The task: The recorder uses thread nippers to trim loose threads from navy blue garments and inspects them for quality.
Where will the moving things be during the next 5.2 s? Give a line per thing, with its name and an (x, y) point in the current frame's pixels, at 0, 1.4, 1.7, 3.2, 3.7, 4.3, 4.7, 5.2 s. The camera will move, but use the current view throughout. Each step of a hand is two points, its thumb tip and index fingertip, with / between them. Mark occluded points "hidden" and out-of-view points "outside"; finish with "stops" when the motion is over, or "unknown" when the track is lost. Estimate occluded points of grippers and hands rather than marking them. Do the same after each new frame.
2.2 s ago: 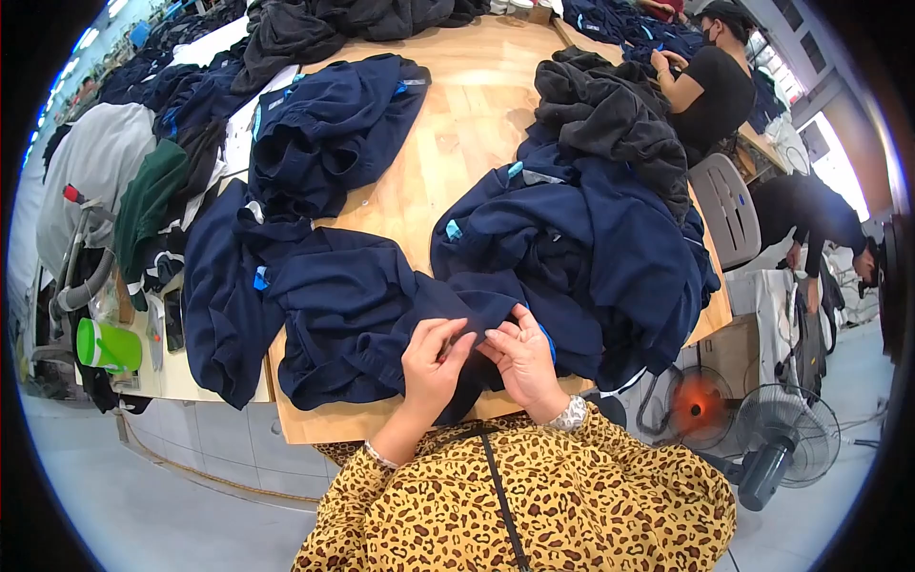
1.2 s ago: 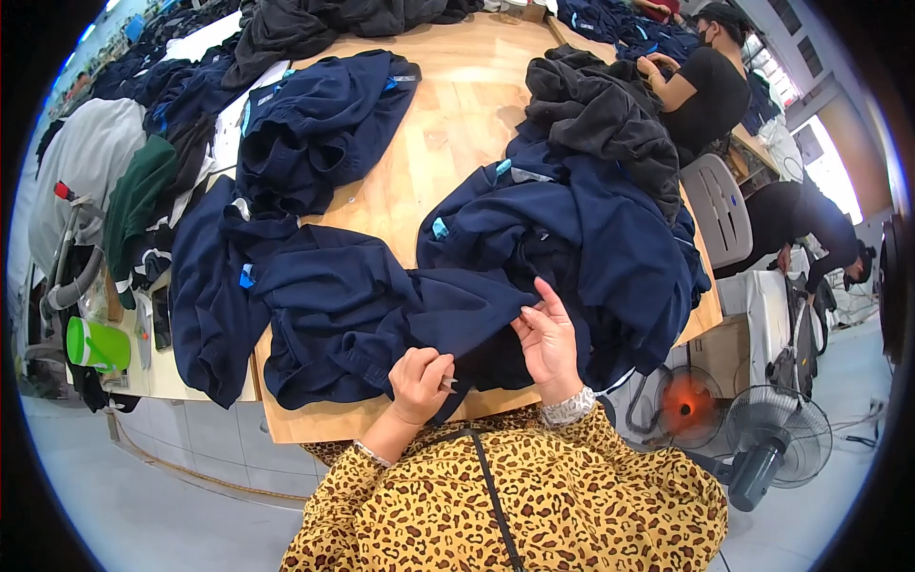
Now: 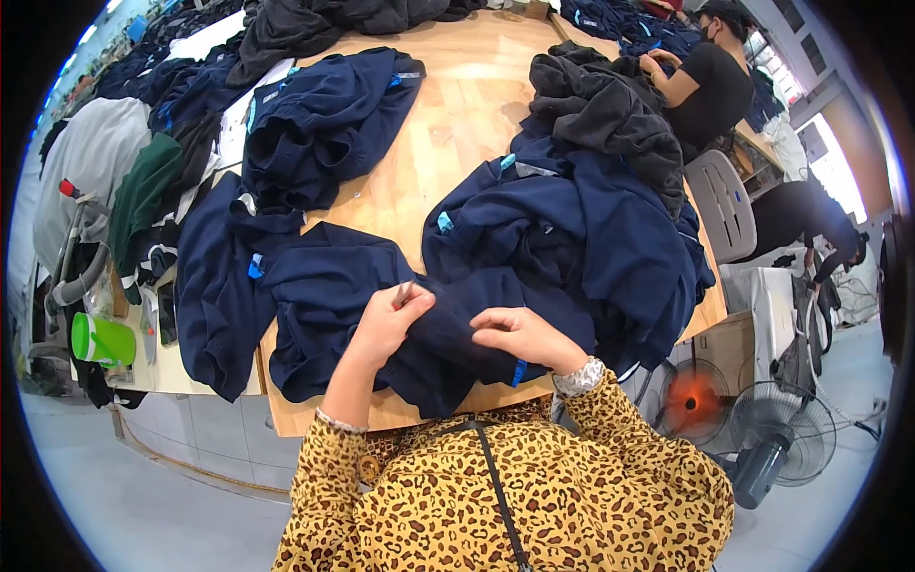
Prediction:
small metal thread nippers: (403, 295) (443, 318) hidden (453, 321) (454, 319) (453, 322) (453, 320) (432, 307)
left hand: (432, 297)/(433, 305) (471, 307)/(465, 289) (457, 303)/(458, 300) (461, 329)/(442, 318) (462, 327)/(442, 316) (460, 331)/(443, 323) (460, 328)/(443, 320) (445, 318)/(431, 305)
right hand: (474, 336)/(476, 337) (491, 297)/(494, 265) (490, 301)/(492, 270) unknown

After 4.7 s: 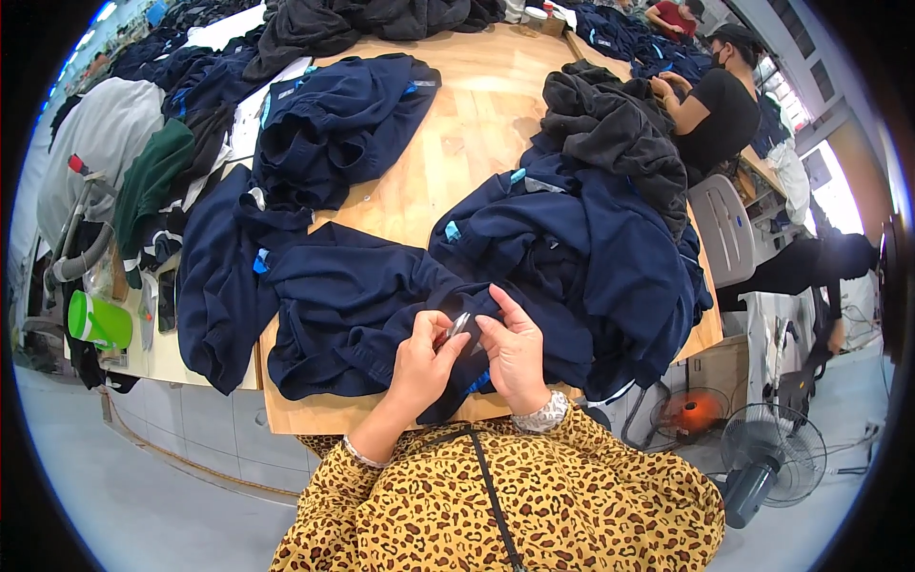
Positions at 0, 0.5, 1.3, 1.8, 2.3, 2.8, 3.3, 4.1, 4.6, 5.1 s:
small metal thread nippers: (456, 327) (437, 313) (415, 326) (415, 334) (416, 342) (422, 331) (414, 326) (435, 335) (449, 340) (450, 336)
left hand: (463, 336)/(446, 327) (449, 324)/(436, 311) (446, 319)/(442, 317) (466, 350)/(466, 344) (445, 337)/(437, 326) (459, 337)/(448, 314) (450, 331)/(441, 313) (451, 323)/(447, 314) (459, 355)/(442, 333) (457, 348)/(440, 329)
right hand: (484, 315)/(491, 286) (485, 316)/(489, 286) (474, 327)/(477, 296) (479, 320)/(485, 292) (478, 322)/(485, 294) (473, 328)/(485, 295) (481, 317)/(489, 291) (470, 330)/(472, 301) (480, 321)/(484, 295) (478, 324)/(484, 294)

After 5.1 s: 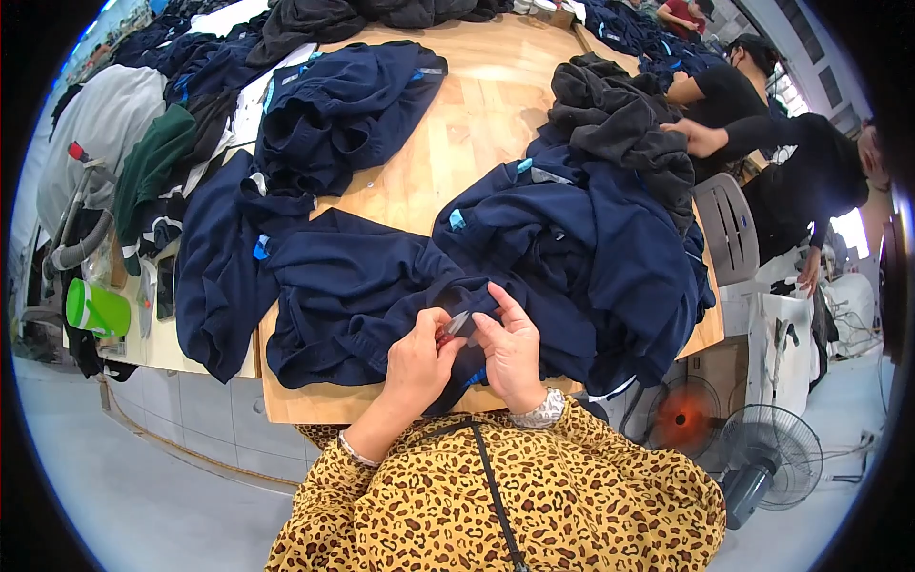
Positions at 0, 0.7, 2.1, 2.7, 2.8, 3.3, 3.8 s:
left hand: (460, 338)/(443, 318) (459, 340)/(442, 317) (467, 315)/(461, 313) (460, 336)/(449, 304) (462, 332)/(450, 309) (469, 327)/(457, 316) unknown
right hand: (481, 314)/(488, 284) (479, 316)/(486, 286) (468, 326)/(464, 306) (486, 302)/(483, 300) stops

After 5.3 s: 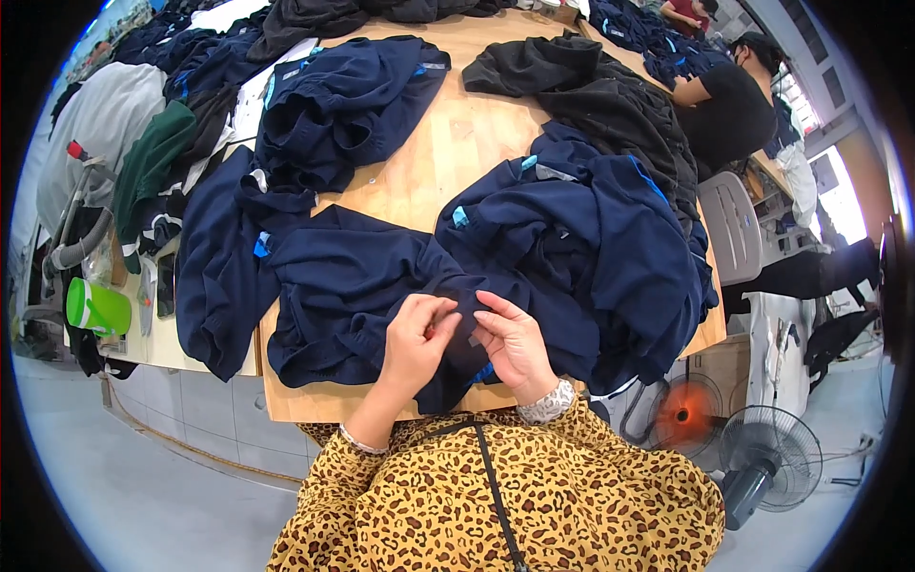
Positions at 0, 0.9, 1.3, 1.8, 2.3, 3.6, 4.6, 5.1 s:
small metal thread nippers: (430, 329) (411, 298) (429, 308) (451, 321) (473, 333) (447, 363) (430, 356) (435, 334)
left hand: (453, 317)/(449, 306) (438, 297)/(439, 303) (438, 293)/(437, 311) (466, 315)/(464, 307) (478, 325)/(479, 316) (446, 349)/(459, 339) (436, 345)/(444, 335) (465, 324)/(464, 313)
right hand: (481, 312)/(477, 293) (474, 319)/(478, 287) (485, 311)/(489, 280) (496, 309)/(507, 275) (497, 310)/(517, 274) (522, 303)/(517, 284) (528, 303)/(514, 283) (501, 314)/(528, 277)

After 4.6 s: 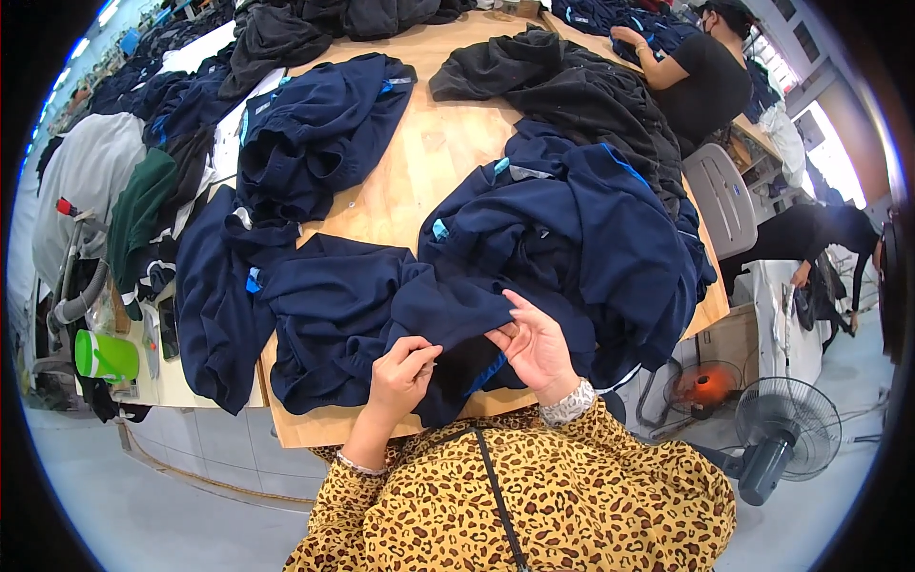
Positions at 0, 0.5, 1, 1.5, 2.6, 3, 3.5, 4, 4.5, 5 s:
navy blue garment with blue trim: (380, 320) (375, 318) (379, 319) (380, 318) (379, 317) (365, 313) (365, 313) (362, 313) (366, 315) (378, 315)
small metal thread nippers: (426, 370) (427, 349) (440, 324) hidden (451, 335) (397, 308) (402, 306) (410, 305) (424, 304) (449, 330)
left hand: (431, 359)/(437, 348) (455, 335)/(453, 324) (464, 325)/(468, 320) (463, 324)/(463, 314) (460, 338)/(452, 324) (420, 304)/(420, 314) (423, 303)/(424, 311) (439, 304)/(437, 312) (452, 303)/(450, 309) (474, 325)/(457, 306)
right hand: (517, 306)/(501, 289) (490, 322)/(515, 280) (488, 327)/(508, 288) (494, 320)/(505, 292) (503, 314)/(502, 286) (513, 300)/(514, 322) (497, 306)/(500, 318) (453, 324)/(439, 292) (461, 321)/(448, 308) (492, 279)/(484, 257)

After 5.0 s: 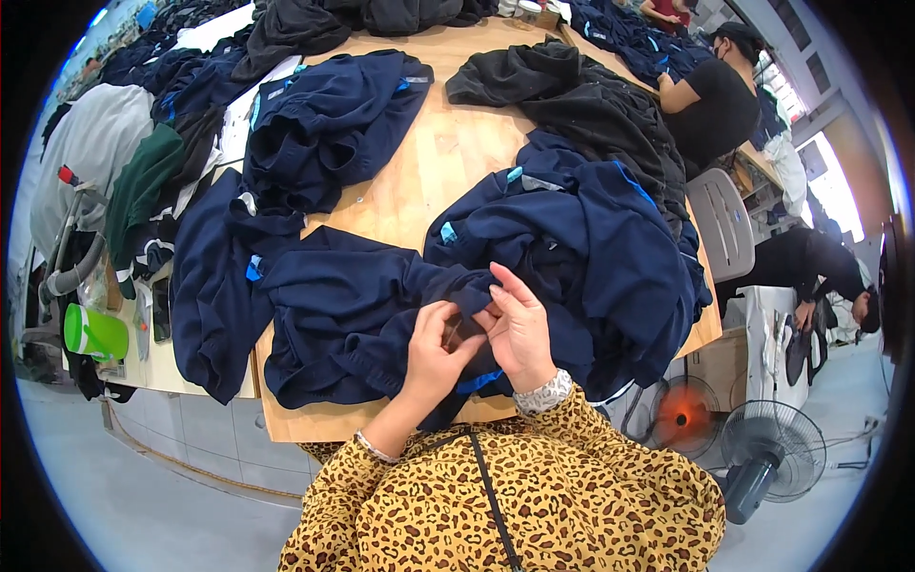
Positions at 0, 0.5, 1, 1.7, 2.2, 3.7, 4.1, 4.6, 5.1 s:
navy blue garment with blue trim: (380, 315) (380, 304) (375, 312) (378, 313) (375, 312) (376, 314) (365, 316) (332, 320) (396, 323)
small metal thread nippers: (450, 335) (404, 317) (423, 327) hidden hidden hidden (418, 320) (416, 295) (279, 260)
left hand: (476, 331)/(460, 311) (432, 320)/(432, 316) (450, 323)/(452, 315) (476, 304)/(471, 308) (472, 302)/(467, 305) (468, 312)/(466, 314) (437, 304)/(434, 305) (442, 318)/(447, 280) (311, 254)/(305, 251)
right hand: (498, 287)/(491, 264) (527, 286)/(524, 261) (512, 299)/(513, 274) (493, 312)/(495, 288) (491, 315)/(490, 290) (493, 313)/(500, 283) (487, 310)/(492, 273) (453, 316)/(444, 264) (521, 308)/(516, 278)

